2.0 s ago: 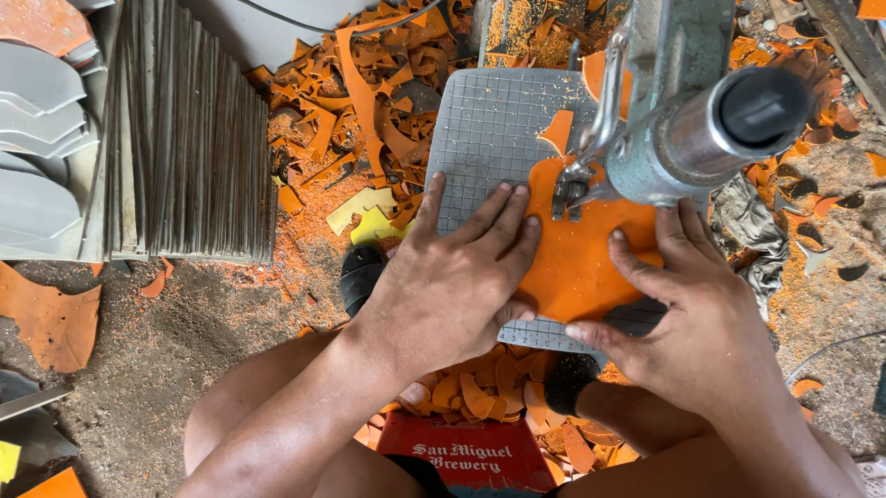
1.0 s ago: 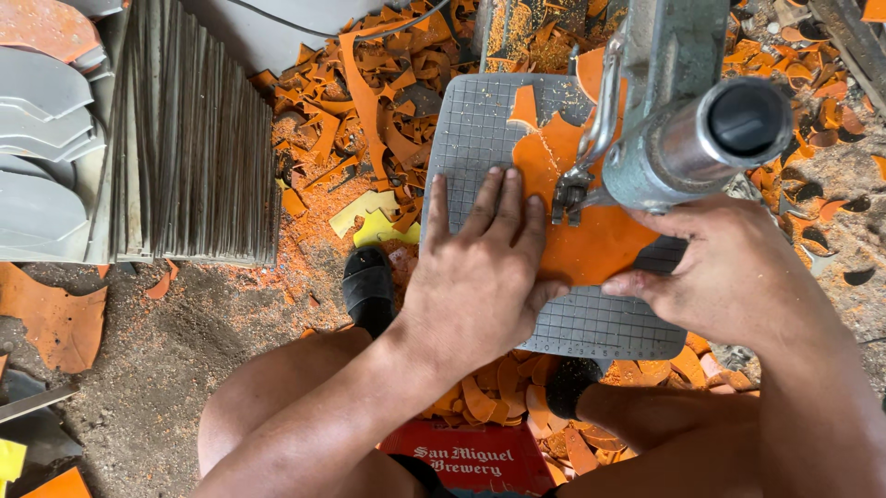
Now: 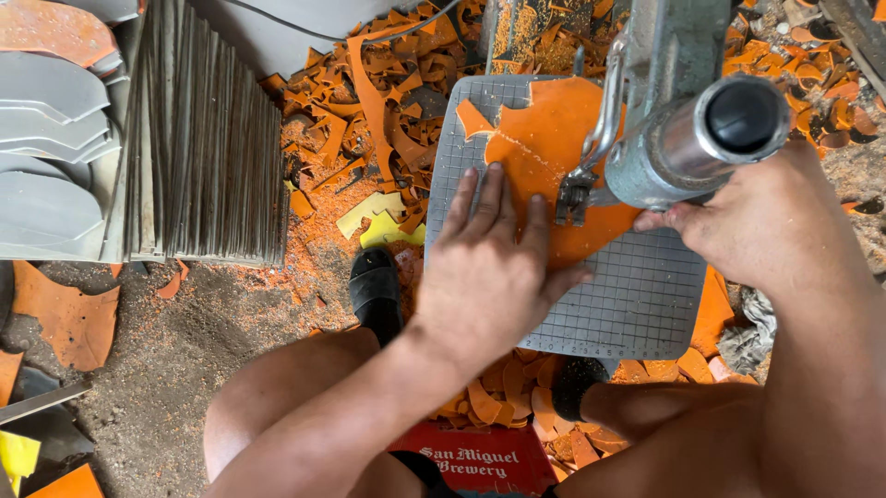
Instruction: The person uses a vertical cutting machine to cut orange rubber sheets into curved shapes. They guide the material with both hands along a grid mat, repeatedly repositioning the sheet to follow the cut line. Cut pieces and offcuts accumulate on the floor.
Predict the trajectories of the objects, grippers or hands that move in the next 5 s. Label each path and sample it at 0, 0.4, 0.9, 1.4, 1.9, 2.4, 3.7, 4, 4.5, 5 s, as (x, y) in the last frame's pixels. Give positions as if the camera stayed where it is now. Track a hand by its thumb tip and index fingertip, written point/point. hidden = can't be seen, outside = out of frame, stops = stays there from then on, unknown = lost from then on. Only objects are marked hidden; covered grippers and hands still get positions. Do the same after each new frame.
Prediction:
orange rubber sheet: (561, 173) (564, 178) (554, 174) (549, 175) (536, 179) (526, 174) (553, 61) (541, 46) (652, 247) (599, 261)
small curved orange rubber piece: hidden hidden hidden hidden hidden hidden (561, 132) (489, 178) hidden hidden
left hand: (580, 273)/(534, 202) (508, 229)/(533, 179) (514, 230)/(491, 183) (520, 257)/(561, 127) (539, 260)/(511, 149) (539, 250)/(507, 165) (513, 151)/(542, 116) (426, 214)/(492, 186) (568, 356)/(558, 293) (496, 283)/(520, 251)
right hand: (668, 212)/(652, 193) (621, 230)/(635, 188) (671, 181)/(688, 171) (649, 149)/(680, 130) (607, 260)/(605, 239) (625, 236)/(609, 216) (616, 143)/(636, 104) (621, 94)/(632, 65) (661, 263)/(670, 228) (648, 317)/(621, 234)

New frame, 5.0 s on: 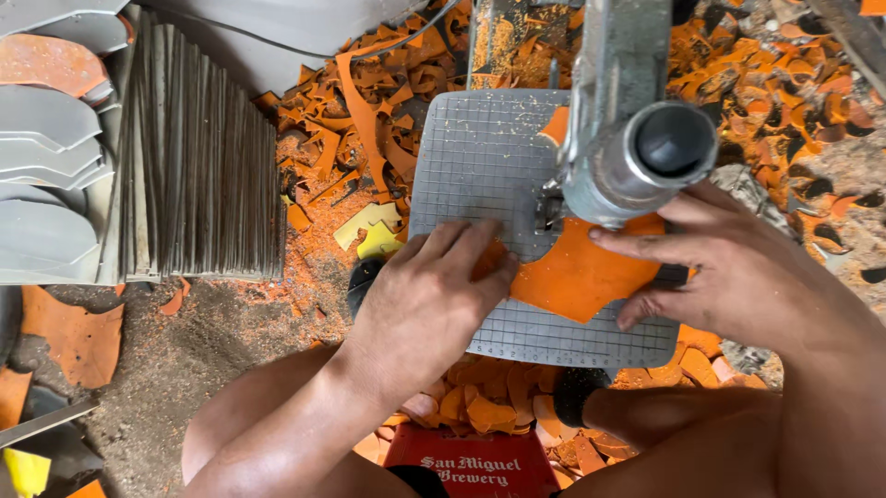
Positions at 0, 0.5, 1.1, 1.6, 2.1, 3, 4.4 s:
orange rubber sheet: (581, 270) (570, 261) (574, 255) (569, 249) (571, 242) (585, 241) (558, 262)
left hand: (478, 295)/(502, 263) (480, 271)/(503, 243) (507, 286)/(501, 251) (495, 247)/(494, 186) (497, 204)/(490, 147) (498, 238)/(504, 227) (563, 346)/(509, 271)
right hand: (634, 324)/(603, 241) (609, 298)/(597, 240) (620, 279)/(618, 245) (586, 293)/(607, 225) (559, 289)/(601, 227) (620, 315)/(611, 223) (588, 344)/(595, 304)

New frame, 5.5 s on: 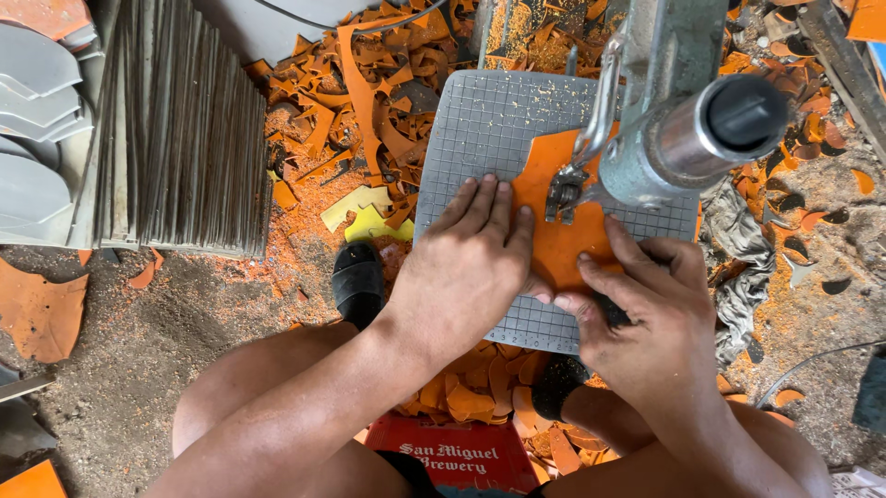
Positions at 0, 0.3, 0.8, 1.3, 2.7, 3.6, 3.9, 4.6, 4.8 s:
orange rubber sheet: (565, 221) (569, 209) (574, 189) (574, 183) hidden hidden hidden hidden hidden
curved orange rubber cutout: hidden hidden hidden hidden (572, 183) (579, 192) (591, 217) (624, 215) (622, 219)
left hand: (544, 280)/(514, 205) (539, 278)/(516, 191) (529, 243)/(528, 166) (523, 175)/(547, 142) (554, 250)/(521, 192) (545, 234)/(534, 167) (530, 217)/(526, 148) (557, 293)/(537, 275) (539, 290)/(525, 268)
right hand: (568, 303)/(585, 263) (566, 291)/(583, 250) (559, 273)/(577, 236) (552, 247)/(588, 225) (658, 163)/(657, 154) (618, 240)/(633, 195) (604, 237)/(633, 175) (603, 239)/(640, 181) (590, 244)/(655, 198)

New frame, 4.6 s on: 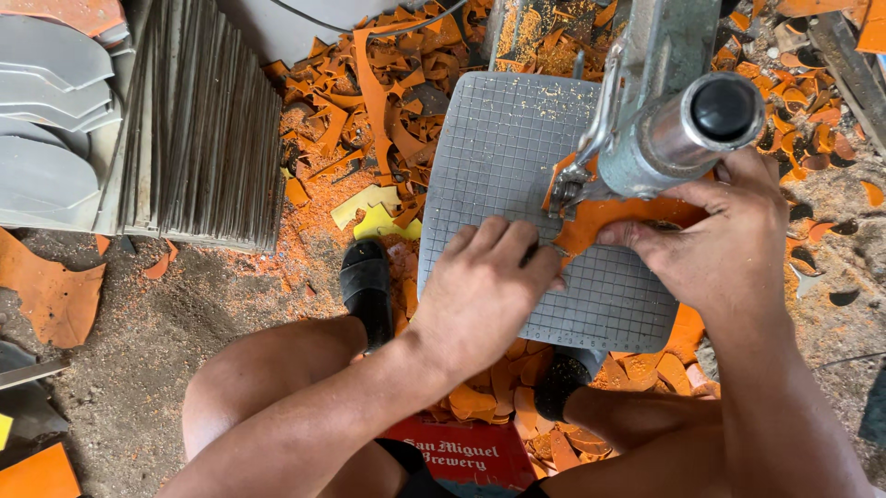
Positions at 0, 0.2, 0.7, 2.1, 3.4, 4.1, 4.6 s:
orange rubber sheet: hidden hidden (611, 329) (611, 329) (611, 329) (567, 130) (527, 171)
curved orange rubber cutout: (626, 214) (623, 219) (615, 231) (624, 222) (705, 257) hidden hidden
left hand: (559, 288)/(540, 270) (542, 284)/(528, 263) (526, 281)/(516, 244) (530, 250)/(537, 227) (386, 174)/(362, 147) (452, 187)/(475, 188) (510, 257)/(521, 230)
right hand: (605, 238)/(642, 182) (593, 243)/(657, 200) (574, 262)/(647, 205) (579, 233)/(637, 178) (736, 257)/(730, 266) (659, 217)/(676, 183) (578, 294)/(580, 265)

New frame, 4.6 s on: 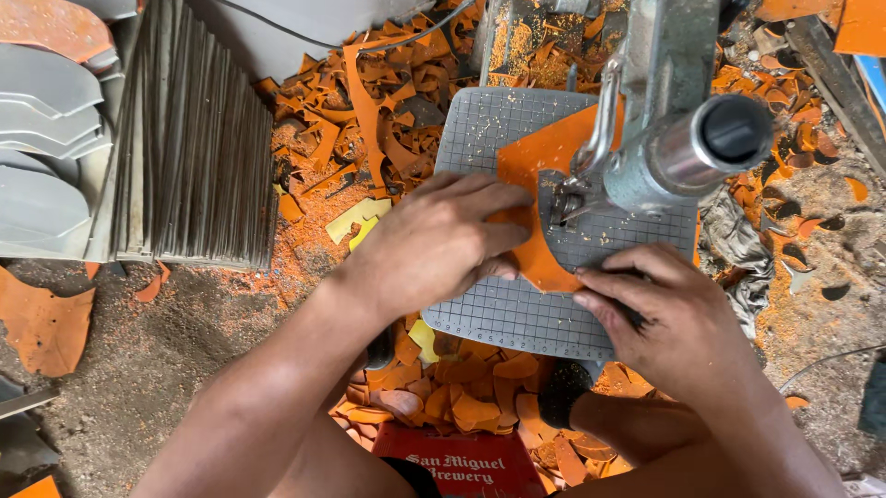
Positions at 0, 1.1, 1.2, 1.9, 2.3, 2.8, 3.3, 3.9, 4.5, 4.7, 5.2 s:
orange rubber sheet: (529, 187) (544, 154) (546, 155) (512, 137) (497, 138) (473, 141) (411, 200) (504, 281) (554, 262) (557, 252) (551, 236)
left hand: (511, 269)/(521, 242) (521, 224)/(537, 185) (520, 224)/(538, 183) (523, 241)/(532, 186) (524, 242)/(523, 195) (537, 241)/(518, 201) (532, 256)/(501, 229) (489, 326)/(501, 261) (518, 305)/(517, 244) (522, 290)/(516, 237) (527, 273)/(517, 225)
right hand: (580, 304)/(581, 275) (577, 257)/(586, 239) (577, 257)/(587, 238) (600, 225)/(619, 197) (623, 209)/(616, 194) (617, 199)/(617, 189) (627, 196)/(615, 179) (647, 222)/(640, 207) (591, 333)/(605, 290) (598, 316)/(619, 266) (599, 288)/(610, 247)

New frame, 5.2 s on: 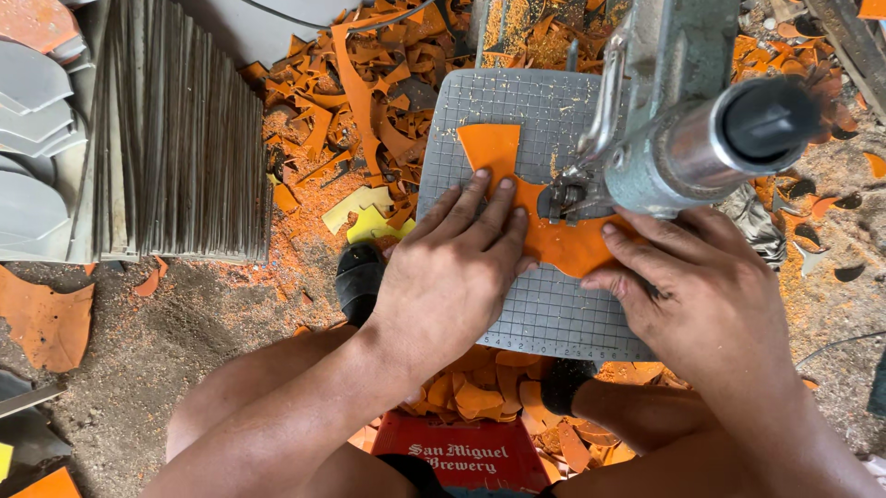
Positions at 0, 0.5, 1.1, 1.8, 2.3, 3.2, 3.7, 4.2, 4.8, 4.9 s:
orange rubber sheet: (547, 232) (545, 221) (539, 197) (529, 157) (549, 120) (483, 209) (446, 224) hidden hidden hidden
curved orange rubber cutout: hidden hidden hidden hidden hidden (638, 194) (625, 213) hidden hidden hidden
rectangular orange rubber sheet: hidden hidden hidden hidden hidden hidden hidden (715, 267) (672, 251) (669, 253)
left hand: (524, 267)/(513, 216) (528, 252)/(518, 202) (520, 231)/(521, 181) (520, 206)/(524, 158) (523, 192)/(570, 157) (474, 262)/(465, 173) (455, 273)/(399, 254) (374, 131)/(340, 115) (331, 173)/(332, 168) (328, 179)/(329, 174)
right hand: (601, 281)/(613, 238) (600, 270)/(608, 230) (603, 257)/(611, 218) (593, 230)/(615, 211) (653, 172)/(666, 146) (626, 213)/(659, 188) (626, 250)/(652, 221) outside (638, 274)/(725, 277) (644, 272)/(696, 278)

